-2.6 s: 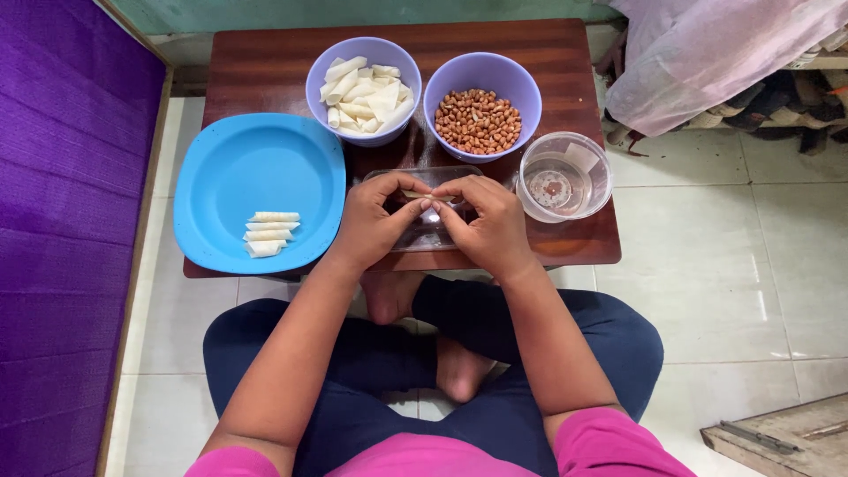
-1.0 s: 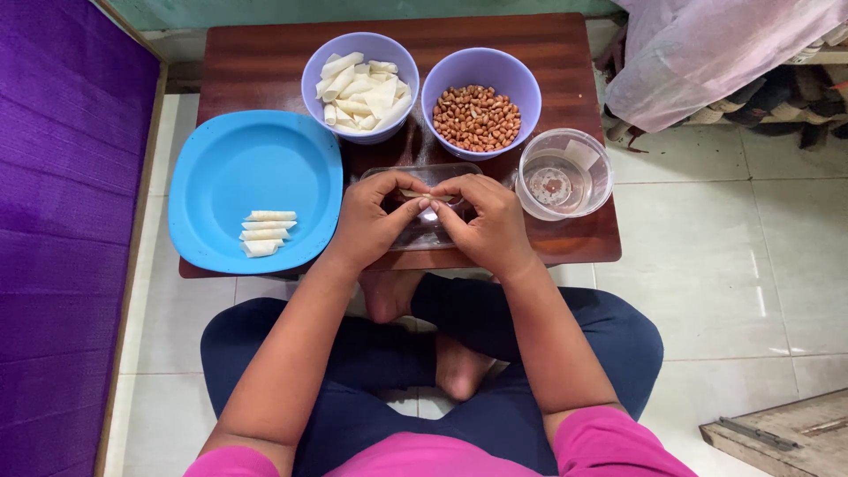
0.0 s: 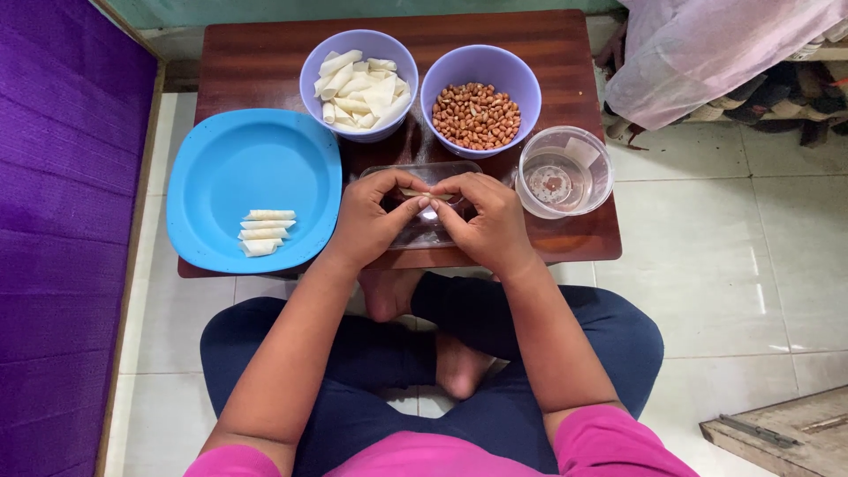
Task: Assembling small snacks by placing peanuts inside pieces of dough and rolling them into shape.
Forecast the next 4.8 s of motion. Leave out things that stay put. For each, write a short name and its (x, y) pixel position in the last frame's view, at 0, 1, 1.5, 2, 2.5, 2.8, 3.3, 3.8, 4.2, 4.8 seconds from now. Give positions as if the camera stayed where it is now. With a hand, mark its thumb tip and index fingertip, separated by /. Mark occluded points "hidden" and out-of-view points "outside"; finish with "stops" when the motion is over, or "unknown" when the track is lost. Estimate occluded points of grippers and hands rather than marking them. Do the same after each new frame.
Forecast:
right hand: (433, 201)/(433, 196) (434, 200)/(432, 195) (434, 202)/(430, 195) (435, 201)/(433, 192) (433, 205)/(431, 187) (434, 203)/(431, 184) (434, 201)/(431, 180) (428, 203)/(426, 180) (427, 206)/(423, 190) (425, 208)/(426, 194)

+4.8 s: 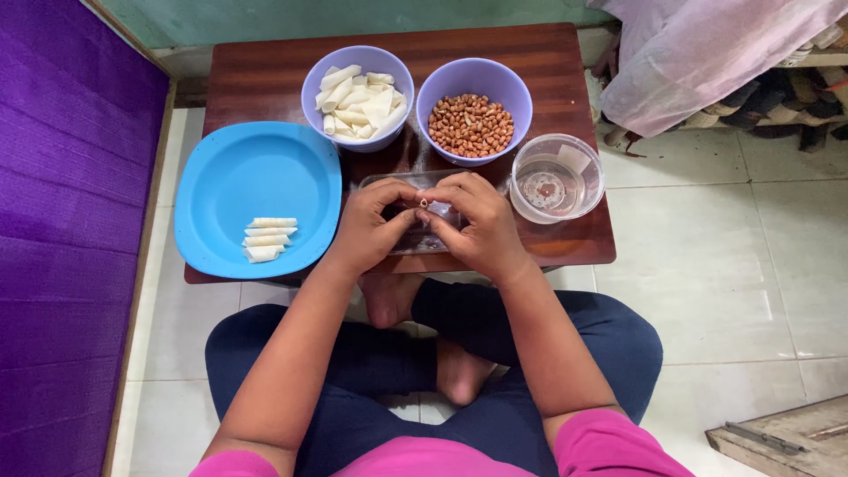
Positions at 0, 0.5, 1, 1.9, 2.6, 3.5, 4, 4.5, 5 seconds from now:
right hand: (420, 212)/(420, 198) (422, 213)/(419, 199) (420, 213)/(419, 198) (420, 212)/(416, 195) (421, 210)/(420, 207) (428, 204)/(434, 204) (435, 200)/(430, 200) (432, 203)/(432, 191) (434, 206)/(429, 182)

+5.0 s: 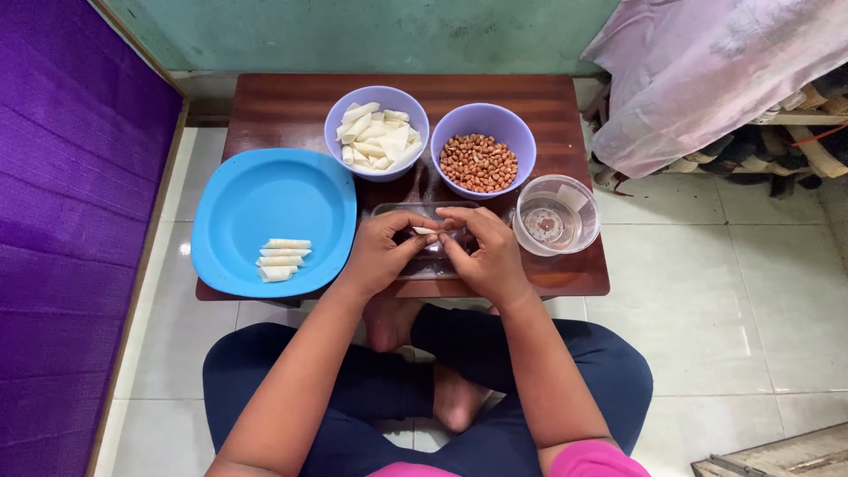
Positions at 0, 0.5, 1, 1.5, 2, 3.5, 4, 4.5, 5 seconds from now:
peanut-filled dough roll: (427, 231) (430, 232) (433, 232) (436, 231) (438, 232) (468, 218) (437, 243) (371, 274) (294, 227)
left hand: (435, 241)/(435, 231) (434, 243)/(434, 230) (433, 241)/(435, 230) (435, 238)/(433, 230) (437, 239)/(434, 231) (439, 254)/(445, 256) (440, 256)/(426, 220) (369, 279)/(368, 273) (285, 238)/(289, 224)
right hand: (442, 237)/(439, 215) (439, 237)/(436, 219) (438, 237)/(435, 217) (441, 233)/(438, 222) (439, 236)/(436, 224) (475, 221)/(476, 223) (447, 243)/(450, 244) (389, 273)/(382, 269) (321, 231)/(314, 225)

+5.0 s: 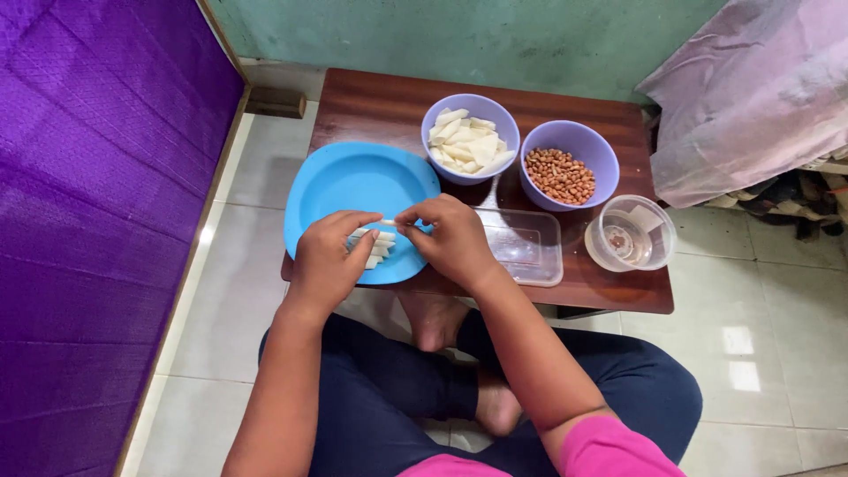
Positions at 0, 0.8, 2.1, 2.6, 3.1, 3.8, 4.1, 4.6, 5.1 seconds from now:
thin white dough piece: hidden hidden hidden hidden hidden hidden hidden (493, 180) (506, 254)
left hand: (373, 232)/(380, 219) (376, 237)/(380, 226) (382, 245)/(400, 229) (452, 263)/(469, 244) (480, 236)/(489, 197) (478, 190)/(476, 169) (474, 186)/(477, 166) (489, 195)/(493, 200) (491, 262)/(503, 258)
right hand: (406, 229)/(403, 223) (397, 222)/(390, 224) (447, 261)/(438, 254) (543, 273)/(539, 268) (558, 261)/(559, 241) (502, 193)/(482, 157) (502, 196)/(485, 154) (518, 247)/(521, 214) (509, 261)/(521, 227)

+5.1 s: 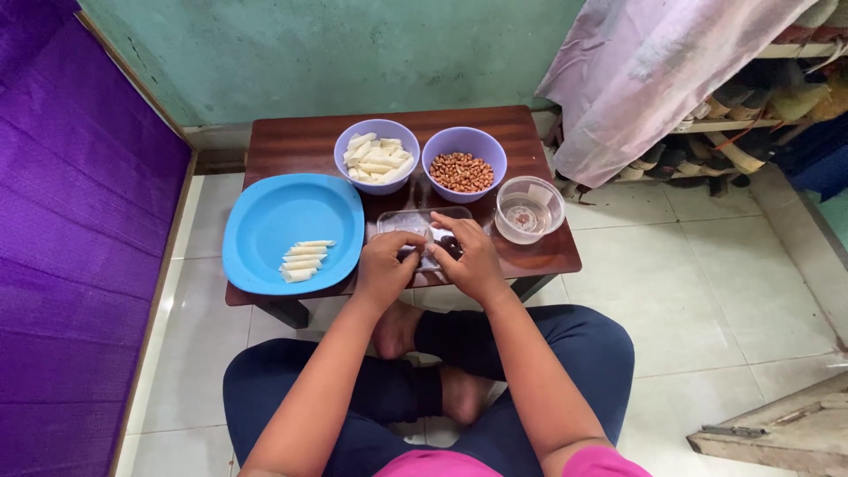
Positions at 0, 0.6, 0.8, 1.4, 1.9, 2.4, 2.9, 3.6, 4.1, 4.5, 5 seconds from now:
right hand: (429, 246)/(430, 214) (431, 253)/(428, 229) (434, 251)/(433, 242) (434, 250)/(434, 245) (436, 254)/(435, 249) (438, 248)/(434, 244) (442, 248)/(440, 240) (445, 240)/(438, 233) (445, 240)/(439, 231) (444, 243)/(440, 239) (445, 244)/(441, 227)

